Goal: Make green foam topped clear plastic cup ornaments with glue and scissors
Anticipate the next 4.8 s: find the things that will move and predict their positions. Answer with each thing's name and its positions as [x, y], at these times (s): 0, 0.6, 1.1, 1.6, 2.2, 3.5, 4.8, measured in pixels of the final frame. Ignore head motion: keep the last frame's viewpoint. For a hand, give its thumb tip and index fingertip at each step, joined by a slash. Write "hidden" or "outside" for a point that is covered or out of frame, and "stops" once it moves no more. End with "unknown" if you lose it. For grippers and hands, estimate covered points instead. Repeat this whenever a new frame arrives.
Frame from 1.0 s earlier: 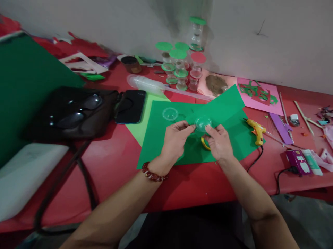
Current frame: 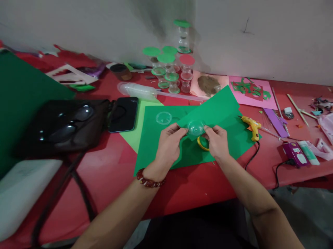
clear plastic dome on green backing: [196, 128] [194, 125] [196, 125] [195, 127] [193, 128] [171, 111] [169, 111]
green foam strip: [212, 111] [202, 108] [199, 104] [190, 107] [175, 106] [168, 81] [182, 88]
scissors with yellow and red handles: [202, 142] [202, 142] [202, 142] [202, 142] [202, 142] [209, 120] [193, 133]
left hand: [189, 129]/[183, 134] [188, 127]/[180, 130] [193, 129]/[183, 130] [188, 126]/[180, 129] [186, 127]/[177, 130] [170, 114]/[156, 110] [167, 109]/[155, 121]
right hand: [203, 125]/[212, 136] [200, 127]/[202, 129] [201, 128]/[203, 130] [201, 130]/[200, 131] [199, 133]/[199, 131] [210, 130]/[214, 118] [191, 140]/[192, 130]

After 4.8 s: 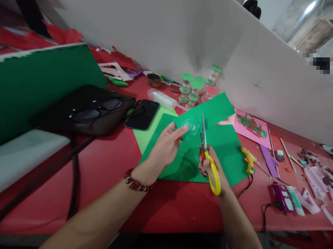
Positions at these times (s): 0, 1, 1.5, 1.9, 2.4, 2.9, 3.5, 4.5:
clear plastic dome on green backing: [191, 128] [186, 128] [192, 133] [195, 137] [198, 141] [202, 146] [190, 130] [193, 139]
green foam strip: [208, 114] [207, 119] [212, 129] hidden hidden hidden hidden hidden
scissors with yellow and red handles: [206, 152] [205, 153] [208, 151] [209, 149] [222, 147] [227, 150] [222, 147] [216, 151]
left hand: [192, 126]/[176, 132] [186, 124]/[181, 122] [192, 131]/[181, 132] unknown
right hand: [201, 158]/[200, 148] [197, 158]/[201, 153] [202, 155]/[200, 151] [201, 151]/[204, 149] [210, 146]/[214, 143] [209, 148]/[218, 144] [205, 150]/[211, 141] [209, 156]/[215, 146]

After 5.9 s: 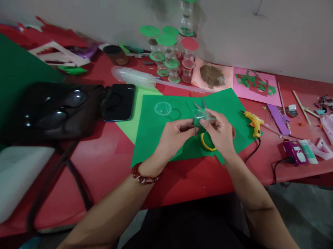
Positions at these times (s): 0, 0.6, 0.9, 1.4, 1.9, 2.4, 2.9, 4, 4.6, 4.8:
clear plastic dome on green backing: [200, 118] [195, 120] [193, 119] [193, 117] [195, 125] [196, 125] [195, 128] [194, 121] stops
left hand: [201, 130]/[200, 125] [201, 122]/[194, 122] [195, 119]/[188, 118] [197, 122]/[190, 114] [200, 129]/[194, 120] [199, 126]/[192, 116] [202, 132]/[197, 120] [194, 121]/[183, 113] [195, 120]/[184, 108] [198, 123]/[188, 111]
right hand: [200, 119]/[202, 110] [197, 125]/[196, 114] [194, 125]/[204, 109] [198, 122]/[203, 127] [202, 122]/[208, 129] [203, 120]/[209, 129] [203, 120]/[205, 127] [202, 118]/[203, 127] [203, 117]/[202, 125] [204, 116]/[203, 126]

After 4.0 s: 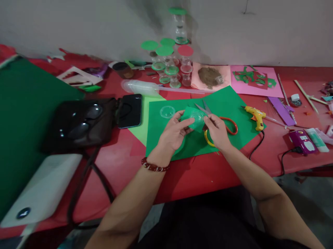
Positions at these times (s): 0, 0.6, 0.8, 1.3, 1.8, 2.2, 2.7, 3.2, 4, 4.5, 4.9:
clear plastic dome on green backing: [196, 119] [197, 119] [196, 119] [200, 117] [202, 125] [200, 122] [200, 120] [199, 118] [193, 115] [198, 116] [197, 113]
left hand: [196, 119]/[186, 113] [196, 118]/[186, 109] [199, 120]/[189, 111] [196, 116]/[190, 124] [195, 118]/[192, 127] [195, 116]/[193, 124] [194, 115]/[192, 122] [190, 114]/[189, 124] [187, 109]/[187, 114] [193, 112]/[189, 116] [193, 114]/[191, 123]
right hand: [203, 116]/[205, 125] [203, 115]/[204, 123] [204, 113]/[204, 123] [208, 112]/[208, 120] [207, 114]/[213, 126] [206, 113]/[208, 123] [207, 114]/[209, 123] [206, 114]/[208, 121] [207, 111]/[205, 122] [202, 117]/[205, 125] [201, 118]/[200, 123]

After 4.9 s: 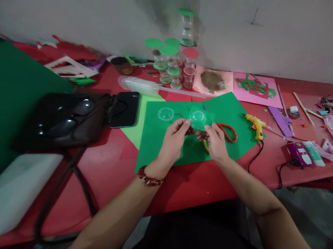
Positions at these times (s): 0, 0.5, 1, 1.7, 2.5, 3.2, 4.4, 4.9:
clear plastic dome on green backing: [198, 119] [200, 123] [197, 128] [198, 129] [174, 109] stops
scissors with yellow and red handles: [212, 127] [212, 127] [212, 127] [212, 127] [221, 118] [202, 131] stops
left hand: [195, 119]/[191, 129] [196, 121]/[191, 128] [195, 122]/[190, 127] [203, 128]/[195, 124] [174, 105]/[170, 108] [173, 107]/[168, 112] [176, 108]/[170, 113] [173, 106]/[169, 111]
right hand: [202, 124]/[201, 129] [207, 122]/[209, 130] [205, 123]/[205, 129] [202, 122]/[204, 128] [216, 128]/[223, 112] [193, 140]/[196, 129] [193, 135]/[196, 130] [191, 136]/[197, 131]

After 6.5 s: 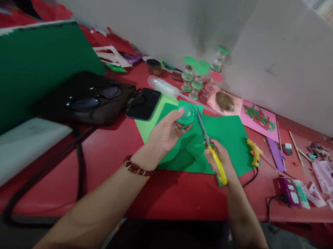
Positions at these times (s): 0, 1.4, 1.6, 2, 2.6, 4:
clear plastic dome on green backing: [186, 114] [195, 121] [194, 118] [193, 118] [190, 117] [196, 119]
left hand: [186, 109]/[180, 112] [195, 117]/[187, 114] [195, 117]/[187, 111] [193, 115]/[185, 111] [190, 112]/[182, 110] [198, 119]/[192, 111]
right hand: [200, 148]/[203, 146] [208, 146]/[204, 145] [208, 146]/[204, 146] [207, 146]/[204, 146] [203, 147]/[202, 146] [209, 145]/[206, 146]

